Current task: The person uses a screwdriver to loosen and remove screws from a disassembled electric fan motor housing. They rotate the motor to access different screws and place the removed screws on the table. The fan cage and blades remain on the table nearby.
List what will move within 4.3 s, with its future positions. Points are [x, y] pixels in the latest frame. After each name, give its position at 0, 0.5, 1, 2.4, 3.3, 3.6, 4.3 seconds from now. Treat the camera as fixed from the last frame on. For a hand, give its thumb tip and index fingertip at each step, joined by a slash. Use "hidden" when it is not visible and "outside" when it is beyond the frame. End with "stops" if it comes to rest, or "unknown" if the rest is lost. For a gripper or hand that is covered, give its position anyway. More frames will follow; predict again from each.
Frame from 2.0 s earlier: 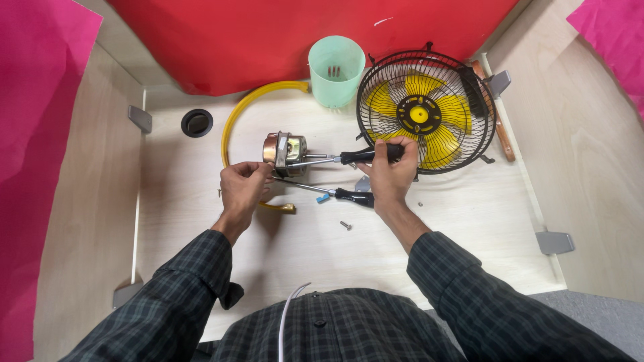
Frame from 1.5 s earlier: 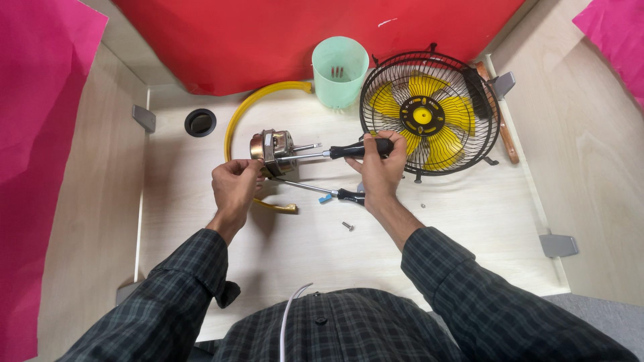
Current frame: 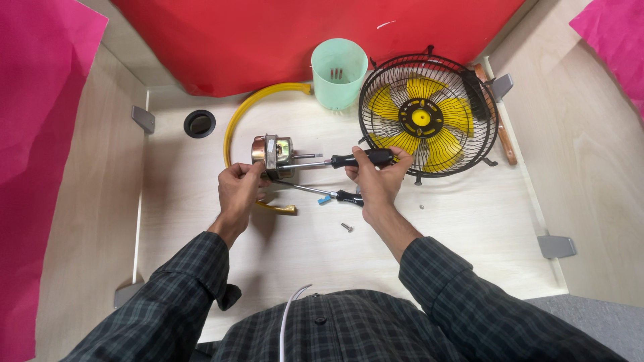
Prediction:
black-handled screwdriver: [337, 161] [335, 160] [334, 159] [334, 156] [323, 137] [292, 151] [280, 159]
left hand: [261, 167]/[261, 173] [260, 166]/[259, 173] [259, 167]/[251, 168] [259, 167]/[252, 163] [259, 166]/[259, 170] stops
right hand: [356, 151]/[385, 151] [358, 148]/[384, 148] [358, 148]/[385, 149] [361, 143]/[383, 143] [291, 131]/[296, 127] [273, 156]/[273, 135] [281, 171]/[279, 161]

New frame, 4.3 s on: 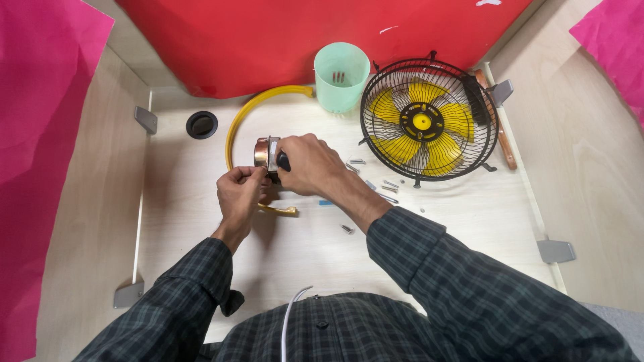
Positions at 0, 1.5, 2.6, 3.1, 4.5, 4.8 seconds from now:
black-handled screwdriver: [283, 162] [298, 162] [288, 160] stops
right hand: [283, 174]/[281, 164] [285, 165]/[292, 167] [285, 171]/[296, 167] [285, 169]/[295, 165] [282, 169]/[296, 158] [284, 169]/[297, 164]

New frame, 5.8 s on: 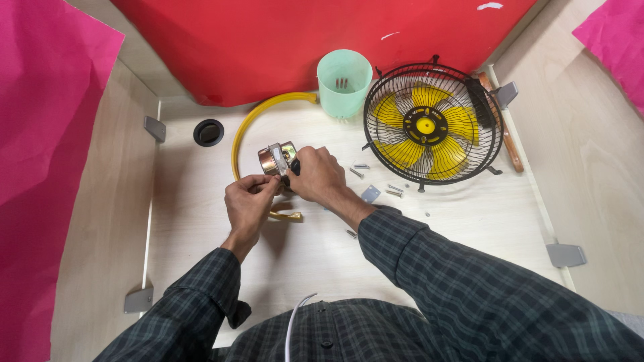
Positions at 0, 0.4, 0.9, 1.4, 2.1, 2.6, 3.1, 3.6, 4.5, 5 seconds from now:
black-handled screwdriver: [295, 167] [299, 165] [341, 146] [345, 149] [346, 150] [345, 151] [345, 153] [335, 164] [347, 158] [346, 158]
left hand: [277, 181]/[275, 180] [279, 179]/[276, 175] [290, 187]/[276, 178] [290, 184]/[277, 183] [286, 183]/[276, 182] [286, 183]/[276, 182] [276, 185]/[273, 179] stops
right hand: [288, 176]/[300, 174] [292, 173]/[300, 170] [361, 102]/[377, 99] [377, 121]/[391, 116] [379, 125]/[391, 121] [375, 127]/[389, 122] [377, 125]/[386, 126] [365, 129]/[366, 133] [390, 131]/[387, 132] [389, 133]/[387, 133]

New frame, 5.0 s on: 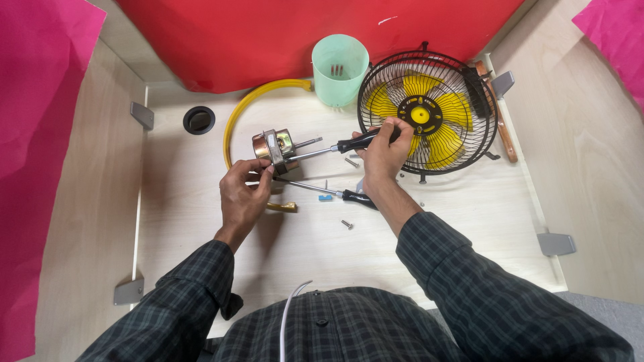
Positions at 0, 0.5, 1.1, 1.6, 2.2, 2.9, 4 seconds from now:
right hand: [388, 120]/[386, 121] [387, 120]/[385, 121] [389, 121]/[386, 122] [388, 121]/[387, 122] [382, 120]/[384, 122] [368, 126]/[385, 123] [366, 123]/[384, 119]

